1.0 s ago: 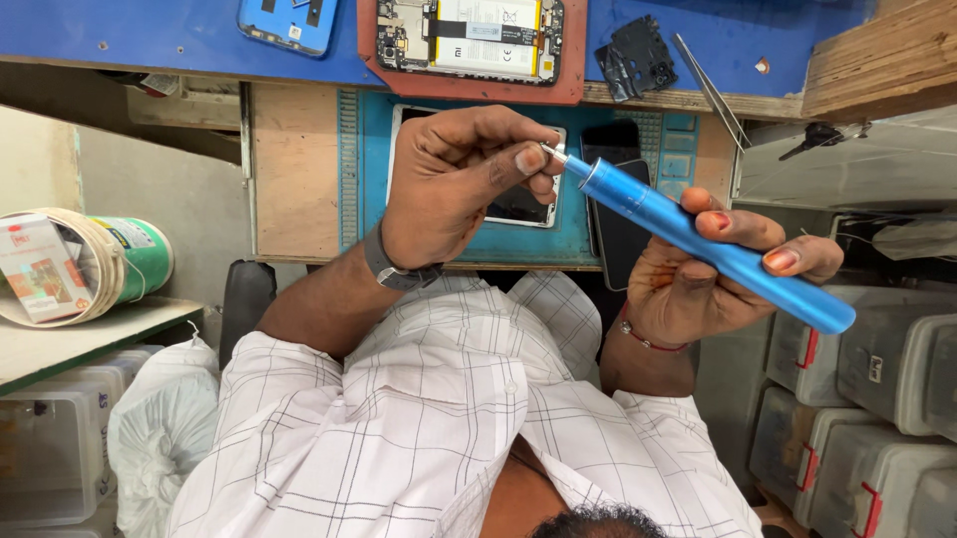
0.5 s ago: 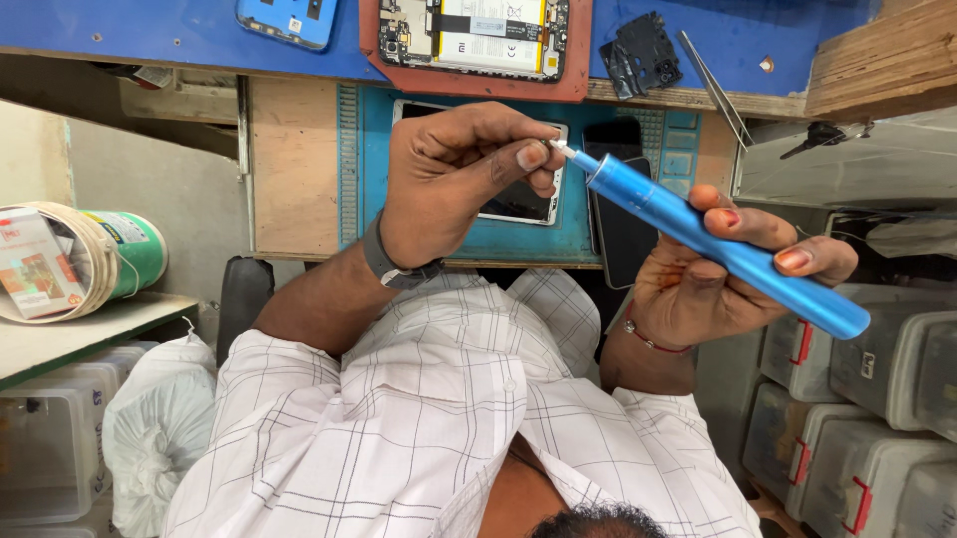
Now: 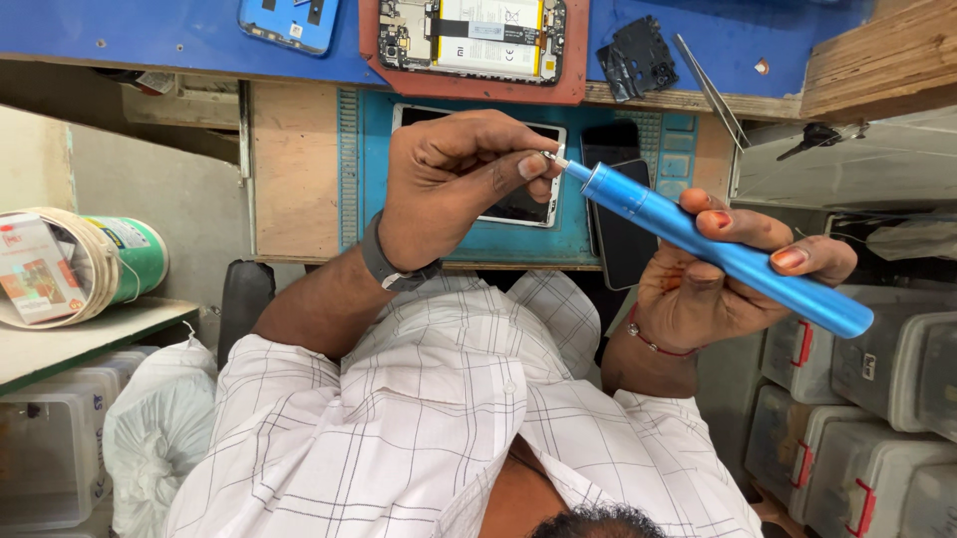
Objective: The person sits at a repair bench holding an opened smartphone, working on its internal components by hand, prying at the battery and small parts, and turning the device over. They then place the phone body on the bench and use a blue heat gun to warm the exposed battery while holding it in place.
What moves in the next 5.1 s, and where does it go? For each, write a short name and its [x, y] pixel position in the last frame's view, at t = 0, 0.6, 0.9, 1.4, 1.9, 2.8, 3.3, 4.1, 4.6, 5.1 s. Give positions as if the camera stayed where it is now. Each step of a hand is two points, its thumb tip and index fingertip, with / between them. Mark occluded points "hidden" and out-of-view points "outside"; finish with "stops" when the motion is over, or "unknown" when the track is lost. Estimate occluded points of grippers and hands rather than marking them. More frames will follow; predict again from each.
blue pen-shaped electric screwdriver: [721, 248] [695, 231] [700, 224] [777, 182] [827, 112] outside outside outside outside [751, 121]
left hand: [534, 163]/[550, 144] [524, 162]/[537, 147] [529, 172]/[543, 165] [533, 120]/[533, 24] [516, 118]/[540, 42] [502, 89]/[540, 46] [516, 75]/[544, 16] [520, 75]/[545, 13] [520, 63]/outside [554, 145]/[563, 130]
right hand: [705, 258]/[777, 250] [692, 250]/[753, 235] [701, 241]/[759, 219] [788, 201]/[910, 165] [835, 112]/outside outside outside outside outside [781, 118]/[873, 97]

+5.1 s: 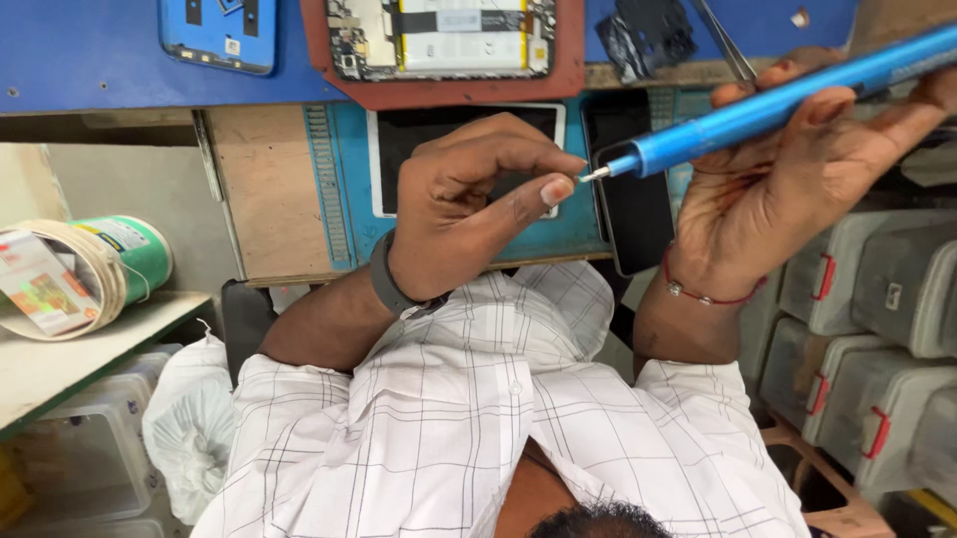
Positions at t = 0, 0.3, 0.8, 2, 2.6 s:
blue pen-shaped electric screwdriver: [785, 108] [791, 151] [786, 226] outside outside
left hand: [561, 185]/[570, 166] [570, 233]/[578, 219] [556, 229]/[571, 216] [498, 68]/[524, 11] [503, 72]/[524, 15]
right hand: [822, 113]/[935, 73] [823, 167]/outside [798, 243]/outside outside outside

